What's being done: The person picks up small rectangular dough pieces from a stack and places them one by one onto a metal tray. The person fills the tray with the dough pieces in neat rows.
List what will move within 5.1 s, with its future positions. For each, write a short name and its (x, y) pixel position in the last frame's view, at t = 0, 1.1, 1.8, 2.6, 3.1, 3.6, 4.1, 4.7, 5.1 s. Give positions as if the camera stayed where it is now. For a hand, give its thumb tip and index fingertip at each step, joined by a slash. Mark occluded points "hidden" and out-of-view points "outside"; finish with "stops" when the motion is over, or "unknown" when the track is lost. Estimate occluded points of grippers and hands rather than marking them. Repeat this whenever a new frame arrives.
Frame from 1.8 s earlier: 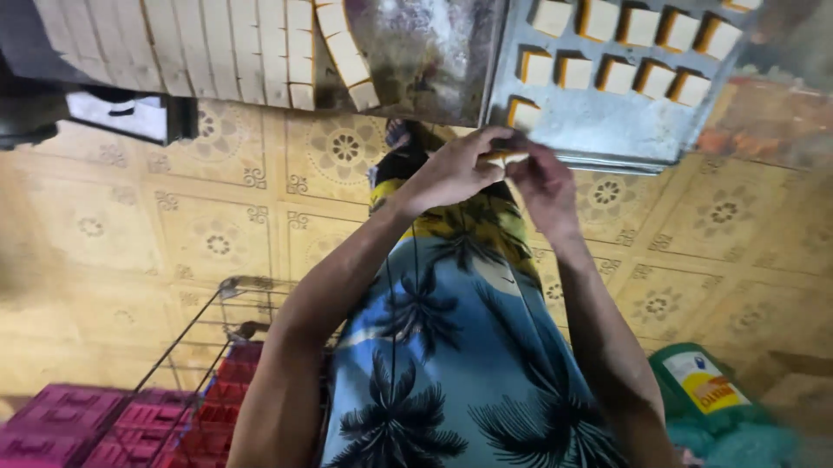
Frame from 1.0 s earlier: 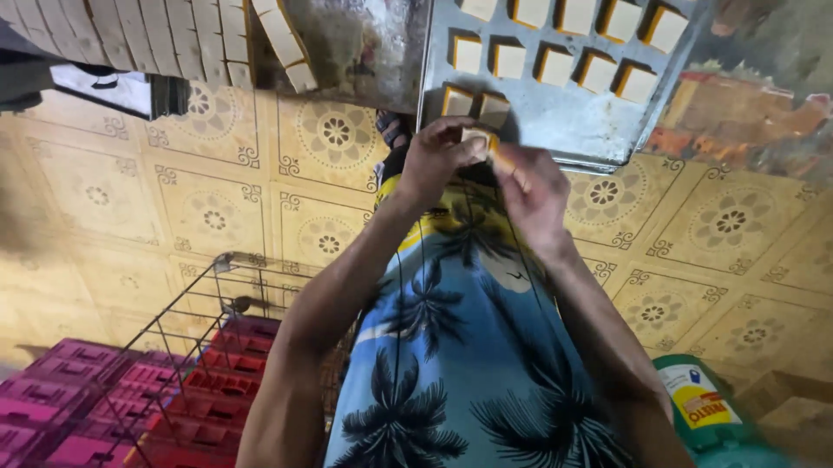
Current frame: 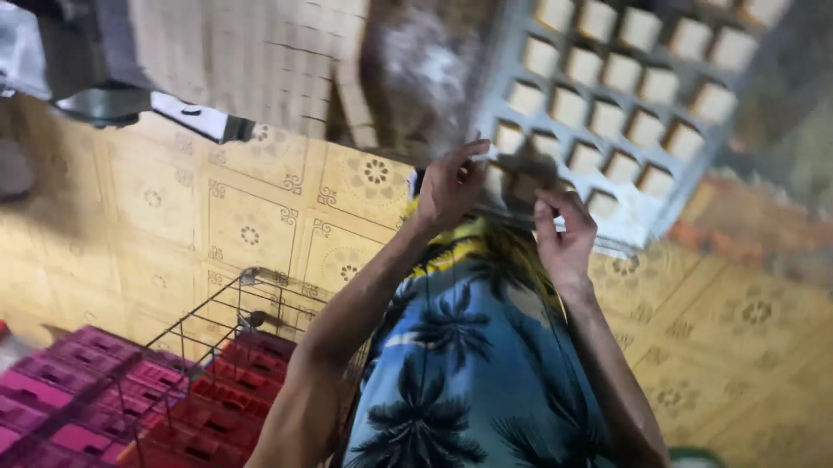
metal baking tray: (622, 97) (622, 97) (582, 95) (651, 58) (665, 72) (378, 225) (388, 381) (399, 384) (406, 374)
square dough piece: (557, 208) hidden (618, 207) hidden hidden hidden hidden hidden hidden
square dough piece: hidden outside (661, 222) hidden hidden hidden hidden hidden hidden
left hand: (482, 164)/(489, 146) outside (483, 168)/(480, 146) (500, 172)/(497, 174) (486, 258)/(501, 257) (408, 420)/(421, 409) outside (442, 465)/(445, 449) (431, 443)/(431, 439)
right hand: (543, 203)/(539, 192) outside (656, 217)/(674, 207) (685, 228)/(673, 238) unknown

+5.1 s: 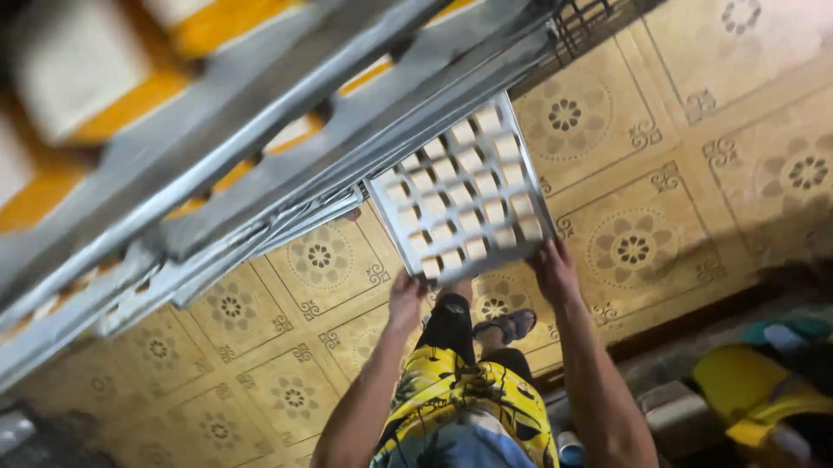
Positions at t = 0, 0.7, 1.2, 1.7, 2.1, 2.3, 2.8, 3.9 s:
left hand: (418, 280)/(412, 261) (386, 164)/(389, 165) (365, 195)/(374, 183) unknown
right hand: (545, 240)/(545, 233) (495, 106)/(504, 91) (568, 290)/(563, 282) (664, 434)/(659, 421) outside outside outside outside

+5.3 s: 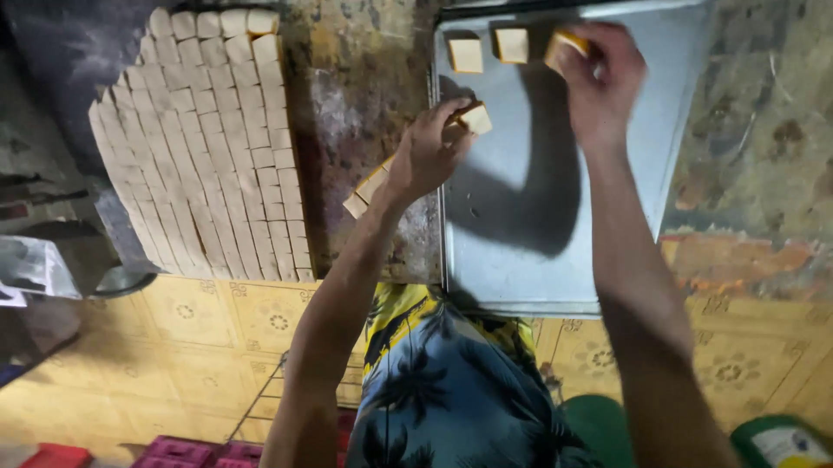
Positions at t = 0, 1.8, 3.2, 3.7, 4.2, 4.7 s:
long scored dough strip: (404, 162) (412, 162) (445, 157) (467, 159) (513, 150) (526, 161)
square dough piece: hidden (499, 130) (476, 89) stops
square dough piece: hidden hidden (468, 150) (557, 91) (561, 77) (561, 77)
square dough piece: hidden hidden hidden (478, 159) (584, 118) (609, 73)
left hand: (467, 125)/(467, 98) (485, 128)/(479, 116) (438, 163)/(445, 150) (471, 167)/(474, 143) (529, 157)/(529, 132) (546, 179)/(550, 138)
right hand: (567, 39)/(577, 30) (495, 131)/(498, 114) (511, 92)/(517, 70) (567, 92)/(571, 77) (593, 121)/(607, 112) (562, 167)/(568, 148)

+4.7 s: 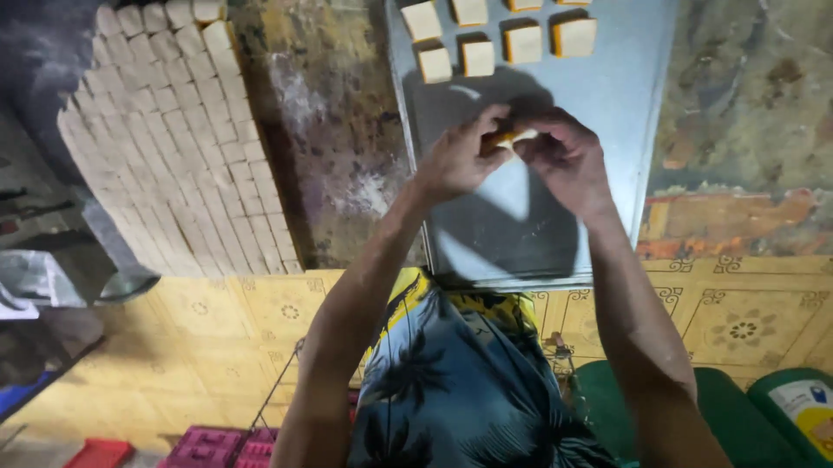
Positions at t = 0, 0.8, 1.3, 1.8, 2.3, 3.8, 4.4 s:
long scored dough strip: (495, 138) (467, 150) hidden hidden hidden hidden hidden
short dough strip: hidden hidden hidden hidden (184, 73) (431, 169) (491, 162)
square dough piece: (518, 135) (620, 27) stops
square dough piece: hidden (490, 152) (427, 112) stops
square dough piece: hidden (474, 148) (439, 132) (471, 107) stops
square dough piece: hidden hidden hidden hidden hidden (469, 160) (507, 98)
left hand: (509, 155)/(510, 112) (485, 160)/(477, 126) (417, 152)/(401, 128) (421, 153)/(406, 123) (172, 90)/(155, 54) (442, 169)/(427, 152) (503, 157)/(490, 137)
right hand: (521, 142)/(523, 122) (496, 148)/(496, 130) (430, 137)/(424, 114) (443, 144)/(446, 129) (185, 50)/(177, 11) (455, 179)/(457, 159) (523, 159)/(525, 150)

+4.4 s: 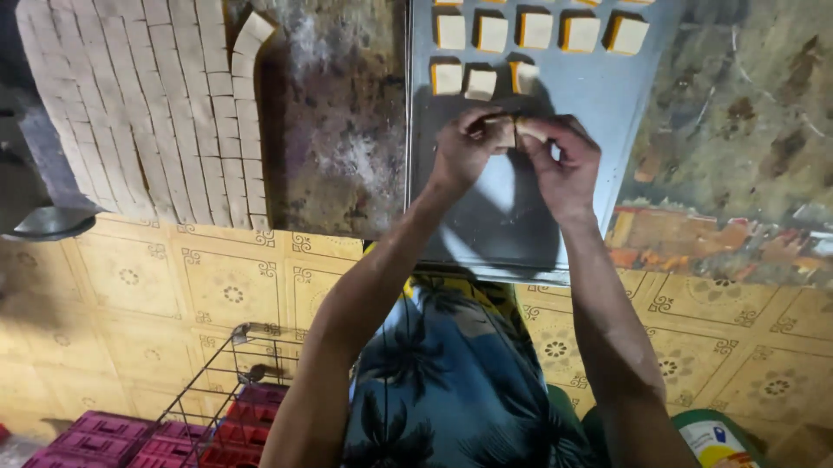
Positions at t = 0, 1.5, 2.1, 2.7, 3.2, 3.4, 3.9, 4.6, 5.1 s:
short dough strip: (246, 58) (200, 49) (141, 95) (291, 169) (361, 160) (390, 170) (421, 167) hidden hidden
square dough piece: (530, 130) (573, 75) stops
square dough piece: (500, 131) hidden (620, 82) stops
square dough piece: hidden hidden hidden hidden (442, 149) (444, 118) stops
square dough piece: hidden hidden hidden hidden hidden (432, 155) (482, 122) stops
square dough piece: hidden hidden hidden hidden hidden hidden (450, 153) (521, 120) (521, 120)
square dough piece: hidden hidden hidden hidden hidden hidden hidden (521, 160) (562, 121)
left hand: (511, 131)/(502, 109) (223, 108)/(180, 61) (214, 105)/(221, 99) (318, 166)/(324, 148) (379, 155)/(370, 135) (400, 173)/(395, 151) (428, 163)/(431, 143) (505, 175)/(494, 137) (307, 174)/(305, 159)
right hand: (535, 127)/(541, 116) (232, 37)/(254, 9) (206, 115)/(206, 82) (338, 179)/(345, 153) (414, 159)/(418, 148) (430, 127)/(432, 112) (465, 132)/(473, 113) (516, 165)/(517, 152) (426, 179)/(426, 178)

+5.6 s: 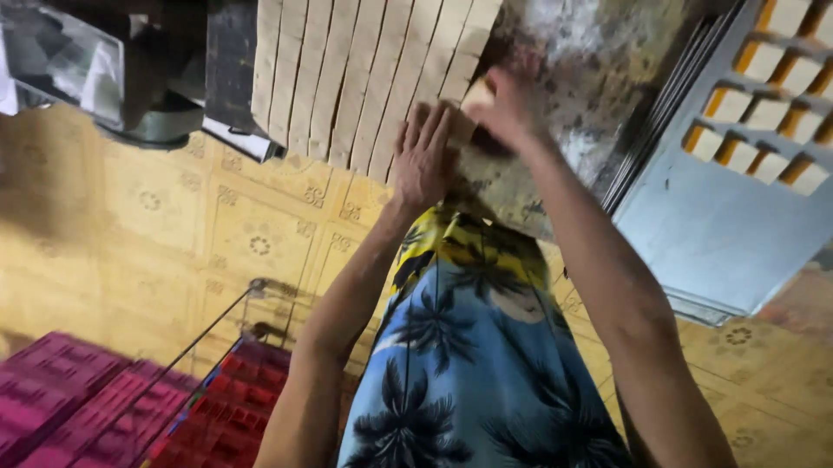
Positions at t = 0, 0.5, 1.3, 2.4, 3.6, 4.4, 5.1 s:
short dough strip: (469, 110) (575, 187) (702, 228) (642, 208) (669, 233) hidden hidden
square dough piece: hidden hidden (733, 232) (683, 185) stops
square dough piece: hidden hidden hidden (693, 227) (723, 198) stops
square dough piece: hidden hidden hidden hidden (749, 228) (754, 211) (754, 211)
square dough piece: hidden hidden hidden hidden (668, 232) (792, 224) (792, 224)
square dough piece: hidden hidden (645, 221) hidden (610, 212) (610, 212) (632, 222)
left hand: (462, 158)/(451, 112) (560, 205)/(566, 176) (756, 245)/(755, 224) (668, 222)/(670, 201) (694, 239)/(695, 223) (795, 267)/(799, 241) (637, 226)/(657, 208)
right hand: (468, 116)/(486, 89) (616, 199)/(624, 182) outside (710, 231)/(726, 227) (784, 240)/(806, 232) (815, 268)/outside (831, 269)/outside

